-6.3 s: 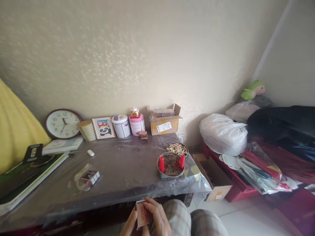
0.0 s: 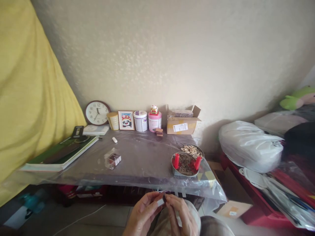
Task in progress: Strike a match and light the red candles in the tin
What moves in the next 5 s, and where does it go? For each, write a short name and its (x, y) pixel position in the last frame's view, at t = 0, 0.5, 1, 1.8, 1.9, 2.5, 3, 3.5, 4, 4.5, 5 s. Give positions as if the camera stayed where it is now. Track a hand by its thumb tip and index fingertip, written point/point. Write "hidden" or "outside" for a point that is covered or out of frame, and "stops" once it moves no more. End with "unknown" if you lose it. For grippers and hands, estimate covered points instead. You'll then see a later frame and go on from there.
small matchbox: (160, 201) (158, 200) (154, 195) (151, 193) (151, 192) (154, 187) (153, 187) (154, 187) (153, 189) (153, 188) (151, 188)
wooden match: hidden hidden hidden hidden hidden (161, 185) (160, 186) (161, 184) (160, 186) (161, 186) (171, 176)
left hand: (156, 200)/(159, 193) (153, 202)/(156, 195) (149, 197)/(152, 192) (147, 193)/(150, 188) (147, 193)/(150, 189) (149, 187)/(152, 186) (150, 186)/(152, 185) (150, 188)/(152, 185) (150, 189)/(152, 185) (148, 188)/(151, 185) (146, 187)/(150, 185)
right hand: (170, 205)/(166, 200) (167, 206)/(163, 201) (163, 202)/(160, 197) (162, 199)/(157, 194) (163, 198)/(158, 193) (166, 193)/(163, 190) (166, 195)/(161, 192) (166, 193)/(163, 189) (164, 194)/(161, 189) (167, 194)/(163, 191) (176, 180)/(174, 179)

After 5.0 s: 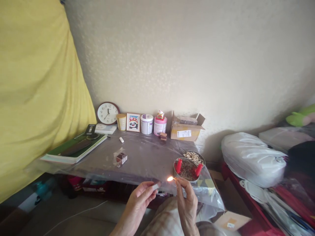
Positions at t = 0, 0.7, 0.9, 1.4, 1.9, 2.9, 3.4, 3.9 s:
wooden match: (173, 179) (187, 173) (186, 171) (185, 166) (184, 162) (183, 161) (183, 162) (186, 160)
right hand: (178, 183)/(176, 182) (190, 176)/(189, 177) (190, 174)/(188, 174) (189, 169)/(189, 170) (188, 164)/(188, 165) (186, 163)/(186, 164) (187, 164)/(186, 165) (191, 163)/(193, 165)

